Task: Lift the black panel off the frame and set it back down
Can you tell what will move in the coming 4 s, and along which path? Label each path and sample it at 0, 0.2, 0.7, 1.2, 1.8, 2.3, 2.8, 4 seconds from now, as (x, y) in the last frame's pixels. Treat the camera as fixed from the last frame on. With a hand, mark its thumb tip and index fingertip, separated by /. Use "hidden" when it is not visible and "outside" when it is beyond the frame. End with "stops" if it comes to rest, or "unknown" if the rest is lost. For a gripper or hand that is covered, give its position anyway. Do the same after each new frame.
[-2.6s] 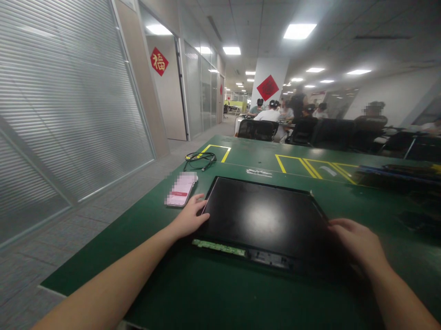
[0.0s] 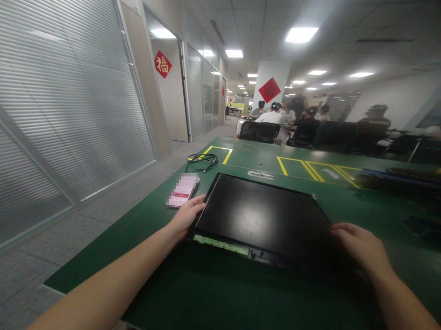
black flat panel: (266, 215) (266, 215) (266, 214) (266, 214) (266, 214) (267, 214) (265, 213) (273, 203)
left hand: (210, 205)/(210, 195) (210, 204)/(208, 195) (213, 201)/(210, 194) (213, 203)/(216, 192) (213, 206)/(217, 192) (214, 209)/(217, 192) (216, 207)/(218, 188) (205, 197)/(209, 181)
right hand: (337, 228)/(332, 231) (337, 229)/(332, 231) (336, 228)/(331, 231) (337, 228)/(331, 231) (337, 229)/(331, 231) (337, 228)/(331, 231) (336, 228)/(330, 230) (348, 216)/(345, 213)

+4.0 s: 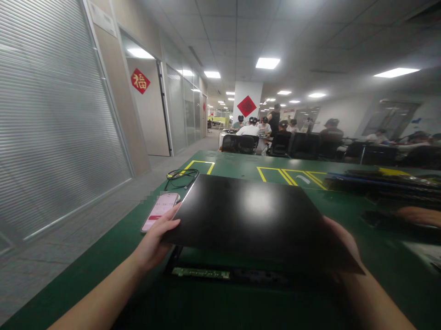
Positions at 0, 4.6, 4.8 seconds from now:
black flat panel: (252, 215) (271, 211) (265, 214)
left hand: (182, 219)/(188, 201) (190, 216)/(193, 211) (184, 216)/(192, 211)
right hand: (317, 219)/(315, 217) (334, 222)/(333, 222) (332, 224)/(336, 223)

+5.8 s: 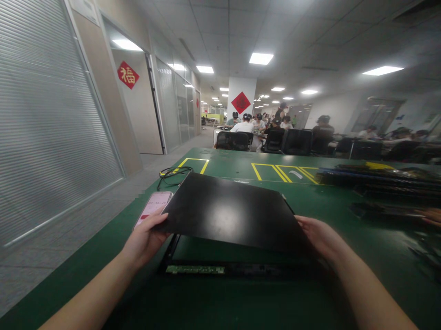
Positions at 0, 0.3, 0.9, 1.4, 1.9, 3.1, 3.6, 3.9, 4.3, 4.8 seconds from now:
black flat panel: (236, 213) (233, 212) (237, 214) (239, 216) (241, 218) (242, 221) (241, 222) (241, 220) (236, 213) (240, 220)
left hand: (171, 215)/(175, 195) (172, 215)/(176, 197) (180, 219)/(186, 204) (183, 223)/(190, 206) (188, 227)/(194, 211) (188, 226)/(193, 212) (188, 226)/(192, 216) (186, 224)/(191, 210) (182, 220)/(187, 201) (190, 225)/(194, 211)
right hand: (297, 220)/(292, 216) (299, 221)/(296, 214) (303, 220)/(301, 215) (306, 221)/(303, 218) (306, 222)/(303, 220) (301, 224)/(298, 226) (301, 225)/(298, 225) (302, 224)/(298, 221) (304, 219)/(300, 218) (305, 222)/(301, 222)

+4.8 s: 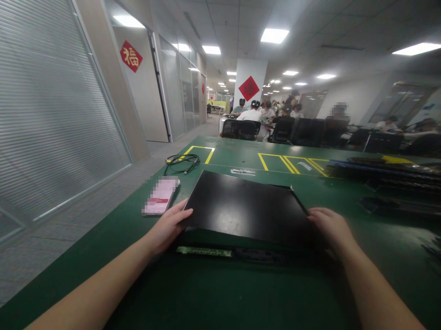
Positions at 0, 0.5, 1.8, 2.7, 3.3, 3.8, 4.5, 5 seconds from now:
black flat panel: (247, 208) (246, 209) (250, 212) (249, 218) stops
left hand: (197, 210)/(201, 197) (198, 211)/(201, 197) (193, 211)/(196, 199) (192, 222)/(195, 211) (194, 222)/(196, 211) (194, 239)/(202, 219) (191, 244)/(204, 229) (192, 244)/(204, 228)

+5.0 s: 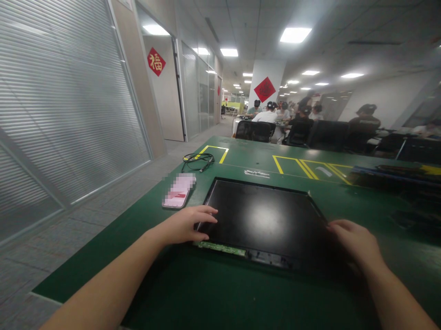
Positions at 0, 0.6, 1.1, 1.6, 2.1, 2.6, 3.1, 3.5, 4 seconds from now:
left hand: (207, 239)/(219, 225) (202, 212)/(210, 205) (201, 214)/(205, 207) (203, 208)/(212, 202) (206, 208)/(208, 198) (207, 207)/(200, 195) (212, 209)/(212, 203) (202, 208)/(202, 212) (203, 211)/(200, 212)
right hand: (332, 225)/(329, 229) (331, 225)/(327, 227) (330, 225)/(326, 227) (331, 224)/(327, 228) (331, 224)/(328, 228) (329, 224)/(326, 227) (328, 224)/(325, 227) (324, 224)/(321, 226) (321, 224)/(318, 225)

